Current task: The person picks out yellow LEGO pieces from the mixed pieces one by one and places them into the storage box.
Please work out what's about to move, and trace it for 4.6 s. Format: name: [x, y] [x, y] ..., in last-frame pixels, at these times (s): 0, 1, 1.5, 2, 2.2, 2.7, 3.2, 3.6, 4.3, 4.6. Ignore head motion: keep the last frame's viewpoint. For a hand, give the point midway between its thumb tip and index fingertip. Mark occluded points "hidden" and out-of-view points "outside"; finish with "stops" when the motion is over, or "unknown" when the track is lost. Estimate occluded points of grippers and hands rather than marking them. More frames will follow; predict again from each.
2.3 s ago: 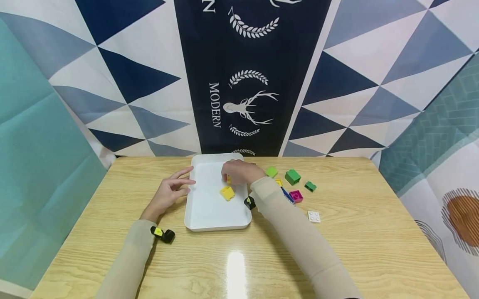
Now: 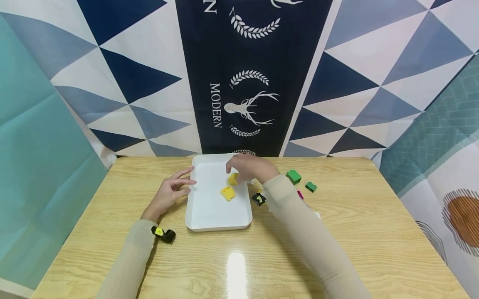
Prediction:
right hand: [241, 178] [260, 180] [273, 180] [282, 180] [280, 180] [278, 181] [277, 185] [277, 188] [280, 191] [280, 192]

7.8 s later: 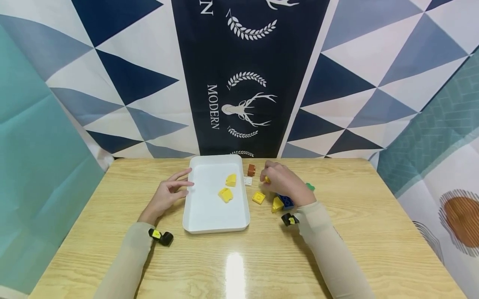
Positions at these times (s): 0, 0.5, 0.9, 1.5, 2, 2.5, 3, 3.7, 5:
flat yellow square LEGO piece: [266, 179] [265, 179] [266, 174] [260, 175] [251, 176] [240, 180] [233, 189] [222, 196] [216, 209]
right hand: [270, 185] [269, 184] [271, 179] [265, 180] [255, 181] [245, 186] [238, 194] [228, 204] [224, 217]

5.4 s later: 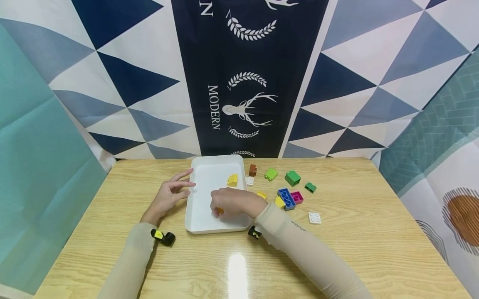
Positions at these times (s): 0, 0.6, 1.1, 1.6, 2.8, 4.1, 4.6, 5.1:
right hand: [228, 218] [228, 218] [225, 217] [226, 214] [265, 202] [278, 209] [280, 211] [281, 212]

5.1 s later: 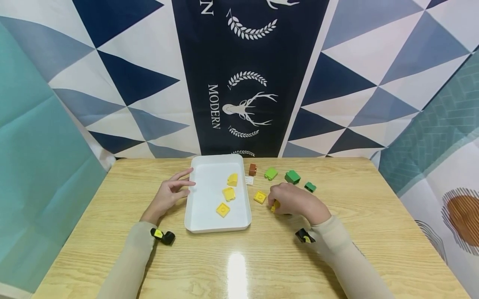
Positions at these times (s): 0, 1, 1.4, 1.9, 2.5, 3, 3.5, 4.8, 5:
yellow wedge-shaped LEGO brick: [275, 205] [270, 191] [268, 187] [265, 188] [263, 179] [256, 177] [245, 173] [225, 169] [223, 170]
right hand: [281, 212] [276, 194] [273, 188] [271, 190] [267, 183] [260, 181] [248, 177] [229, 174] [228, 174]

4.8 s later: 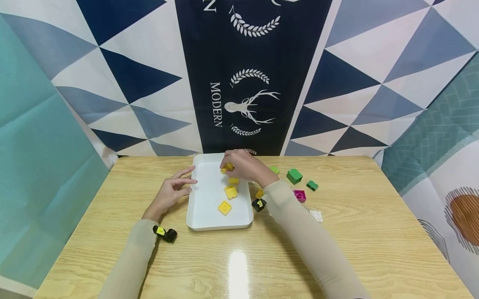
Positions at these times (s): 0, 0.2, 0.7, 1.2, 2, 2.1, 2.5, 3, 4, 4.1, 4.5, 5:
yellow wedge-shaped LEGO brick: [227, 168] [225, 168] [222, 170] [220, 176] [221, 178] stops
right hand: [231, 173] [230, 172] [225, 175] [225, 182] [226, 184] [226, 184] [225, 183] [224, 187] [227, 188] [228, 188] [234, 188] [243, 189]

